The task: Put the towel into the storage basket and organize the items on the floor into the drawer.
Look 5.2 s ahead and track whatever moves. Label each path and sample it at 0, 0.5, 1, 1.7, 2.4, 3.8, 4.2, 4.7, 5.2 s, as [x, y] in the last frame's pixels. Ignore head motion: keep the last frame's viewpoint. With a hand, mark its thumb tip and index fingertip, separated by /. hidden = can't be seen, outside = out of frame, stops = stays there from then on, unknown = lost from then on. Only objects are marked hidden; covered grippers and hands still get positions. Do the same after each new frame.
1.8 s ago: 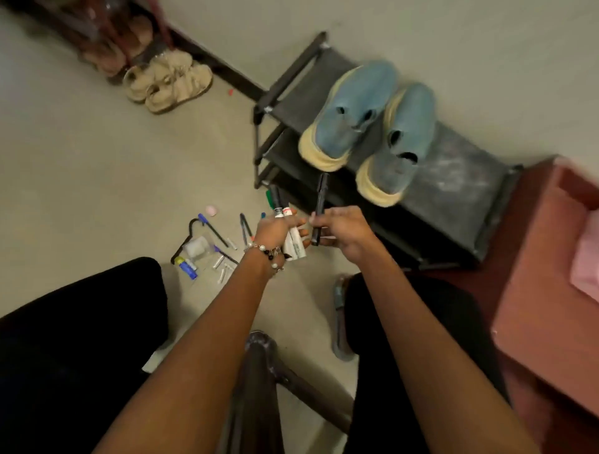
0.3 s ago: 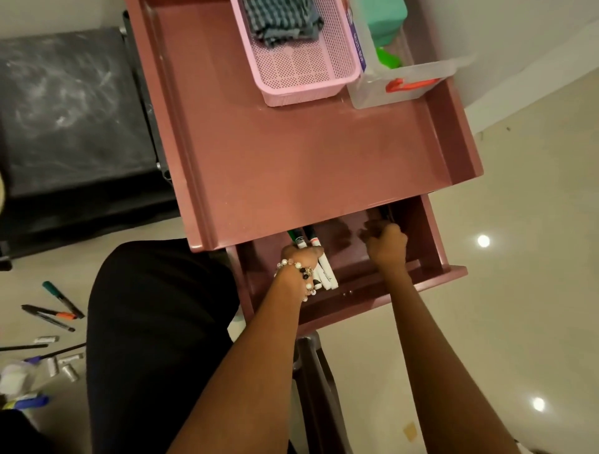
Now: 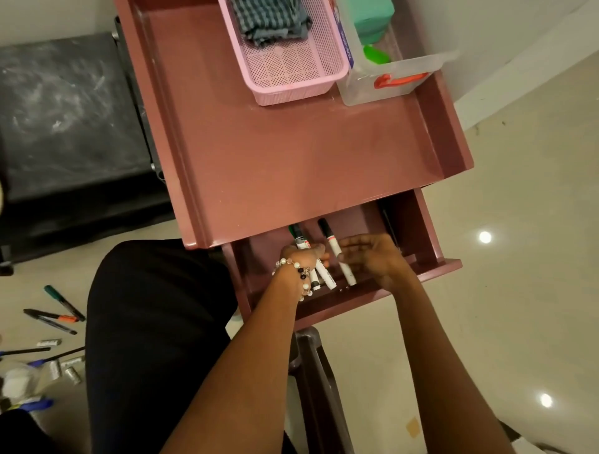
white marker with black cap: [338, 253] [376, 217] [375, 219] [375, 219] [375, 219] hidden hidden hidden hidden
white marker with green cap: [314, 257] [311, 254] [344, 244] [369, 220] [369, 220] hidden hidden hidden hidden
white marker with black cap: [307, 256] [298, 248] [317, 254] [321, 254] [367, 226] hidden hidden hidden hidden
teal pen: [65, 303] [65, 303] [65, 303] [65, 303] [65, 303] [65, 303] [64, 302] [23, 354] [10, 367]
black pen with orange cap: [52, 315] [52, 315] [52, 315] [52, 315] [52, 315] [52, 315] [52, 315] [52, 315] [36, 320]
left hand: [324, 249]/[323, 257] [316, 246]/[311, 252] [326, 238]/[322, 249] [329, 246]/[320, 248] [313, 242]/[314, 249] outside [20, 367]/[20, 362] [3, 349]/[15, 346] [10, 355]/[16, 357]
right hand: [340, 261]/[340, 247] [394, 230]/[392, 219] [340, 251]/[344, 246] [338, 240]/[342, 236] [374, 241]/[383, 235] [17, 338]/[18, 343] [51, 307]/[61, 296] [22, 350]/[27, 344] [38, 333]/[36, 329]

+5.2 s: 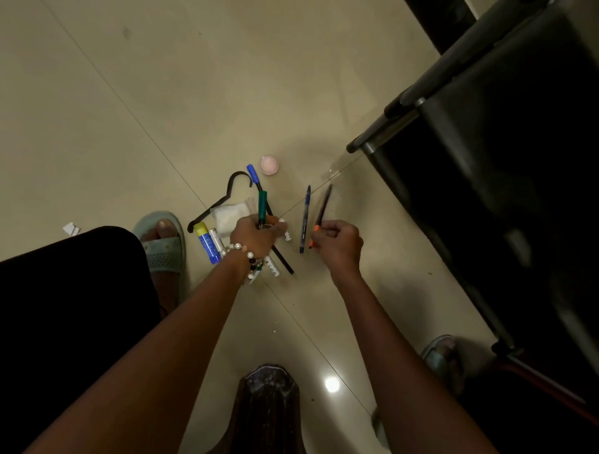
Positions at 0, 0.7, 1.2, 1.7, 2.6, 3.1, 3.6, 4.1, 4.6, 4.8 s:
teal pen: [262, 220] [231, 233] [208, 229] [216, 225] [209, 258] hidden hidden hidden outside hidden
black pen with orange cap: [320, 217] [240, 246] [225, 244] [233, 250] [236, 272] outside hidden outside outside outside
slim blue-grey pen: [305, 219] [309, 218] [218, 240] [222, 228] hidden hidden hidden outside outside outside
black pen with blue cap: [260, 191] [260, 191] [261, 190] [251, 219] [241, 265] outside hidden outside outside outside
black pen with blue cap: [280, 255] [280, 255] [280, 255] [280, 255] [284, 249] hidden hidden outside outside outside
left hand: [284, 221]/[280, 225] [248, 236]/[249, 233] [233, 226]/[227, 228] [246, 212]/[248, 227] [241, 246]/[246, 254] unknown
right hand: [313, 234]/[317, 229] [302, 223]/[308, 228] [263, 203]/[271, 205] [252, 235]/[259, 242] [284, 276]/[293, 279] unknown

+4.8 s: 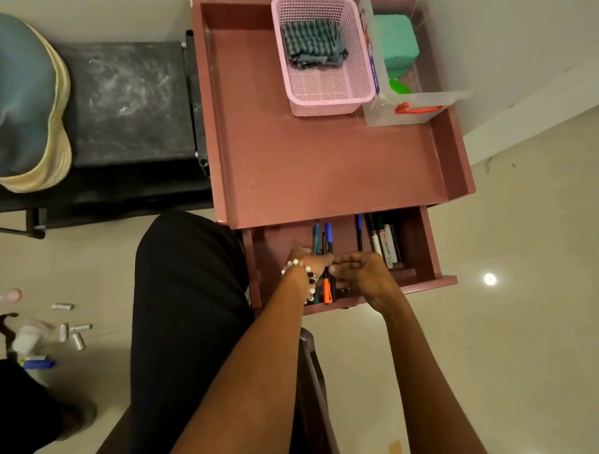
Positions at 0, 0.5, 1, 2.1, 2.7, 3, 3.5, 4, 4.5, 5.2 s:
teal pen: [317, 253] [307, 246] [308, 244] [340, 251] [343, 243] [343, 243] [343, 243] [343, 243] [343, 243] hidden
black pen with orange cap: [326, 270] [318, 263] [341, 257] [351, 231] [351, 231] [351, 231] hidden hidden hidden hidden
slim blue-grey pen: [314, 245] [301, 237] [302, 238] [301, 236] [320, 254] [337, 247] [343, 237] [343, 237] [343, 237] hidden
black pen with blue cap: [331, 257] [362, 235] [366, 231] [366, 231] [366, 231] [366, 231] [366, 231] [366, 231] [366, 231] hidden
left hand: [329, 255]/[327, 257] [320, 243]/[313, 250] [324, 244]/[322, 248] [308, 245]/[313, 244] [323, 246]/[319, 244] [313, 237]/[311, 245] [311, 245]/[313, 249] [279, 208]/[283, 207] outside outside
right hand: [331, 273]/[331, 266] [364, 250]/[375, 247] [337, 261]/[341, 254] [339, 250]/[339, 250] [323, 252]/[317, 254] [331, 251]/[331, 253] [362, 255]/[367, 252] [316, 213]/[313, 215] outside [61, 331]/[63, 327]

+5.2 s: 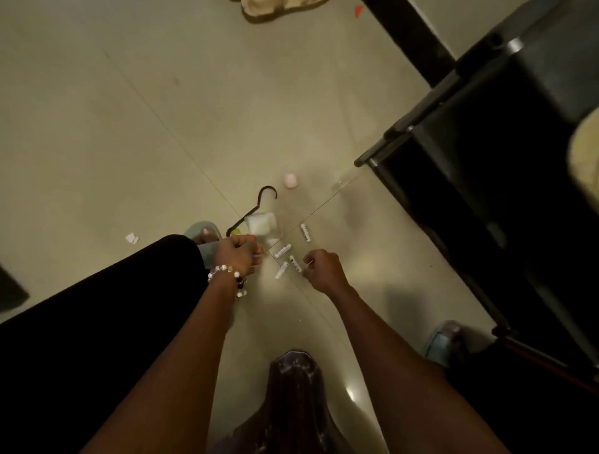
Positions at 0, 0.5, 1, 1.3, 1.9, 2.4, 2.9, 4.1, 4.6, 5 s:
small white battery: [296, 264] [298, 250] hidden hidden hidden hidden hidden hidden hidden hidden
small white battery: [248, 241] [248, 241] [248, 241] [248, 241] [248, 241] [248, 241] [248, 241] [516, 317] hidden outside
left hand: [250, 242]/[256, 244] [281, 243]/[285, 247] [259, 243]/[266, 241] [263, 227]/[277, 243] [258, 241]/[267, 254] [243, 246]/[250, 265] [237, 235]/[251, 254] [451, 267]/[472, 306] unknown
right hand: [304, 271]/[304, 265] [297, 254]/[301, 249] [310, 235]/[303, 223] [274, 250]/[278, 237] [286, 251]/[281, 249] [279, 267]/[284, 255] [263, 245]/[260, 241] [551, 341]/[534, 309] unknown

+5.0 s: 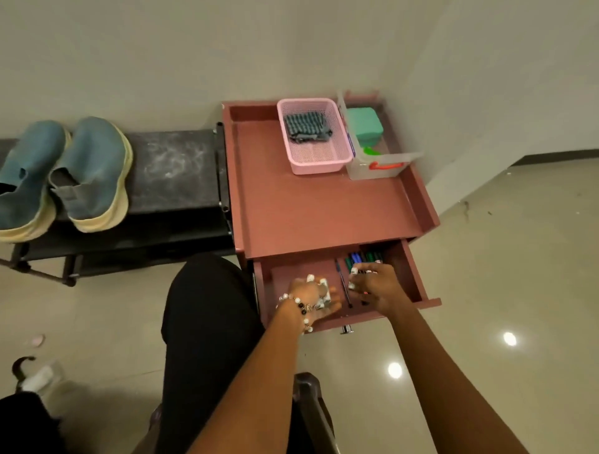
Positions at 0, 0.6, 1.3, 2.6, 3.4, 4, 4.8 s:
left hand: [330, 292]/[330, 285] [316, 281]/[322, 274] [316, 281]/[324, 278] [303, 262]/[314, 277] [300, 274]/[309, 267] [309, 282]/[308, 279] [301, 278]/[307, 281]
right hand: [350, 282]/[351, 274] [353, 285]/[355, 281] [340, 288]/[340, 283] [342, 287]/[340, 284] [330, 282]/[326, 261] [343, 287]/[342, 283] [335, 288]/[333, 284]

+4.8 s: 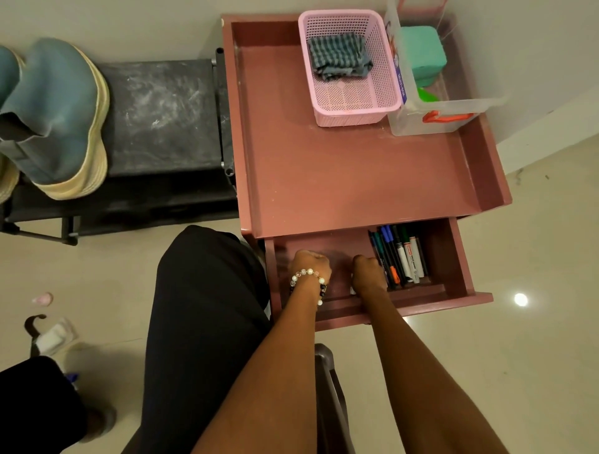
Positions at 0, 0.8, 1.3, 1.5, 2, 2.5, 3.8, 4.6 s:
white pad in clear packet: [53, 337] [53, 337] [53, 337] [53, 337] [55, 344] [6, 362] outside outside
small round pink container: [44, 299] [44, 299] [44, 299] [44, 299] [44, 299] hidden [18, 382] [16, 349]
black plastic hook: [34, 334] [34, 334] [34, 334] [34, 334] [34, 334] [34, 334] [34, 374] [4, 328]
blue and yellow glue stick: [71, 378] [71, 378] [71, 378] [71, 378] [71, 378] [71, 378] [71, 378] outside
left hand: [322, 259]/[329, 265] [13, 198]/[30, 189] outside outside [3, 364]/[12, 364] outside/[8, 355] outside outside
right hand: [360, 270]/[357, 264] [97, 184]/[74, 178] outside [25, 333]/[29, 330] [56, 338]/[42, 338] [37, 309]/[19, 306] [39, 373]/[24, 363] outside

